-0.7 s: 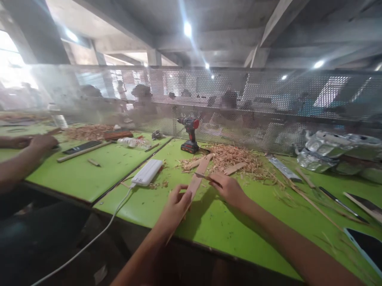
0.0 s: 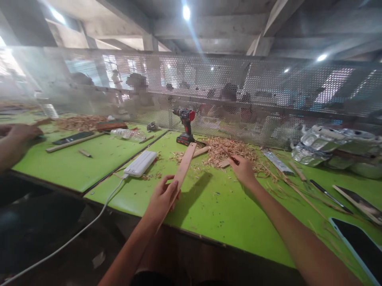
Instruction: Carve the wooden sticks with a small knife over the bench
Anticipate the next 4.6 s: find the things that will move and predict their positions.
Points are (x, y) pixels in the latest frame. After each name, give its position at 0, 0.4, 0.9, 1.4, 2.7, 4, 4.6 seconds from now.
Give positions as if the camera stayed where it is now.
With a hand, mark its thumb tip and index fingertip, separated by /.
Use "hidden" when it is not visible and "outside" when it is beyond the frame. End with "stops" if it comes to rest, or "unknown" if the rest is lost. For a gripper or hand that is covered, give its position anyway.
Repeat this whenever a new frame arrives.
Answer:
flat wooden stick: (182, 170) (179, 169) (150, 167) (145, 168) (152, 168) (158, 166) (161, 165)
small carving knife: (233, 160) (220, 166) (210, 177) (165, 208) (205, 162) hidden hidden
left hand: (181, 179)/(177, 180) (176, 177)/(175, 178) (151, 171)/(150, 174) (144, 171)/(143, 174) (148, 172)/(148, 172) (159, 172)/(156, 171) (167, 176)/(160, 171)
right hand: (229, 159)/(226, 159) (218, 167)/(215, 166) (210, 178)/(209, 183) (172, 210)/(164, 208) (199, 168)/(198, 169) (245, 161)/(240, 159) (238, 158)/(233, 154)

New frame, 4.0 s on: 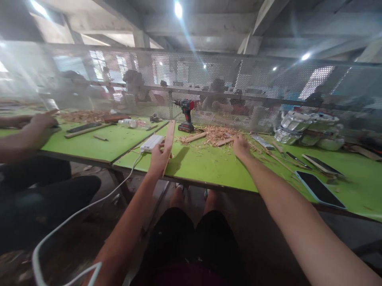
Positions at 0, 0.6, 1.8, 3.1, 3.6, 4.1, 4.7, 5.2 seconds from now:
flat wooden stick: (169, 141) (171, 141) (171, 144) (185, 153) (191, 153) (193, 149) stops
small carving knife: hidden hidden hidden (194, 142) (204, 142) (196, 155) (202, 149) (205, 148)
left hand: (170, 146)/(167, 146) (177, 149)/(170, 146) (171, 145)/(169, 147) (183, 160)/(182, 160) (190, 160)/(187, 160) (192, 155)/(186, 157) (198, 157)/(192, 157) (198, 157)/(193, 157)
right hand: (237, 141)/(233, 140) (231, 137)/(227, 136) (239, 132)/(234, 133) (200, 146)/(194, 139) (210, 144)/(205, 143) (206, 153)/(200, 150) (209, 149)/(205, 147) (211, 148)/(207, 147)

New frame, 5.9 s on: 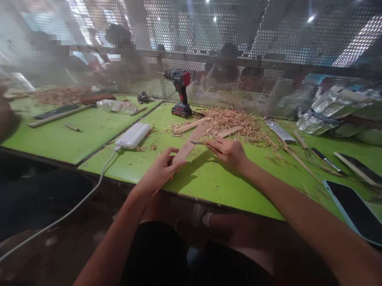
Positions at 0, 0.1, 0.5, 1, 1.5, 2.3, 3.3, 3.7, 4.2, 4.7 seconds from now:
small carving knife: (201, 143) (201, 143) (199, 144) (201, 144) (233, 130) (213, 133) (201, 143) (212, 132) (213, 132) (204, 146)
left hand: (187, 161)/(182, 156) (187, 161)/(182, 156) (187, 161)/(181, 157) (188, 161)/(183, 156) (186, 160)/(182, 154) (186, 159)/(184, 158) (189, 166)/(182, 158) stops
right hand: (209, 147)/(204, 142) (209, 146)/(204, 141) (205, 148)/(201, 144) (208, 146)/(204, 141) (228, 129)/(223, 128) (218, 137)/(213, 134) (207, 147)/(203, 142) (217, 137)/(213, 134) (216, 138)/(210, 135) (208, 147)/(202, 145)

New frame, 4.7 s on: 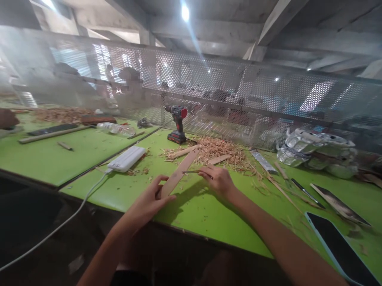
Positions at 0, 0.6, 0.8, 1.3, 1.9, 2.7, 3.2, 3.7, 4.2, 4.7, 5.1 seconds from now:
small carving knife: (194, 172) (186, 182) (189, 179) (182, 183) (190, 172) (204, 162) (191, 173) (192, 172) (211, 163) (197, 162) (188, 173)
right hand: (197, 173)/(193, 171) (189, 183)/(188, 180) (194, 177)/(192, 176) (187, 185)/(186, 182) (195, 176)/(193, 173) (210, 163)/(206, 163) (196, 175)/(196, 174) (198, 174)/(196, 173) (212, 162)/(208, 163) (204, 167)/(201, 166) (192, 175)/(194, 177)

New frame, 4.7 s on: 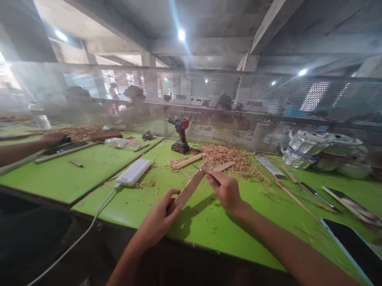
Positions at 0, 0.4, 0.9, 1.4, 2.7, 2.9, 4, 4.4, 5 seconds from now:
small carving knife: (202, 171) (193, 182) (198, 178) (194, 182) (198, 183) (198, 182) (197, 182) (201, 181) (194, 184)
left hand: (181, 204)/(183, 196) (180, 203)/(180, 196) (179, 203)/(179, 197) (181, 205)/(181, 199) (182, 202)/(183, 201) (182, 202)/(183, 202) (181, 205)/(182, 202) stops
right hand: (209, 175)/(206, 175) (198, 185)/(200, 187) (203, 180)/(203, 184) (201, 183)/(202, 188) (202, 182)/(205, 185) (203, 182)/(206, 186) (203, 181)/(202, 187) (205, 180)/(206, 182) (200, 183)/(199, 187)

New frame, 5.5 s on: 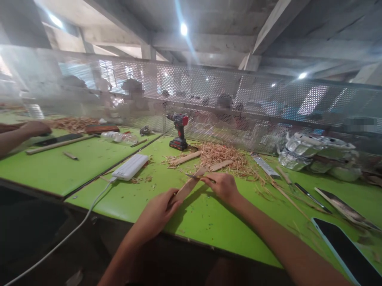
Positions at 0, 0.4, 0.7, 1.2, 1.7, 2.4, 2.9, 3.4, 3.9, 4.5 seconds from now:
flat wooden stick: (186, 190) (187, 190) (187, 188) (177, 178) (163, 168) (164, 168) (167, 172) (173, 174) (180, 178) (186, 181)
small carving knife: (198, 177) (199, 178) (202, 174) (219, 168) (217, 170) (217, 167) stops
left hand: (180, 199)/(180, 197) (181, 200)/(182, 198) (180, 200)/(182, 196) (174, 192)/(175, 186) (162, 184)/(164, 173) (162, 186)/(163, 174) (164, 187)/(168, 181) (168, 188)/(171, 178) (170, 185)/(175, 185) (179, 197)/(176, 196)
right hand: (200, 177)/(201, 181) (202, 176)/(204, 182) (209, 172)/(210, 177) (219, 166)/(223, 175) stops

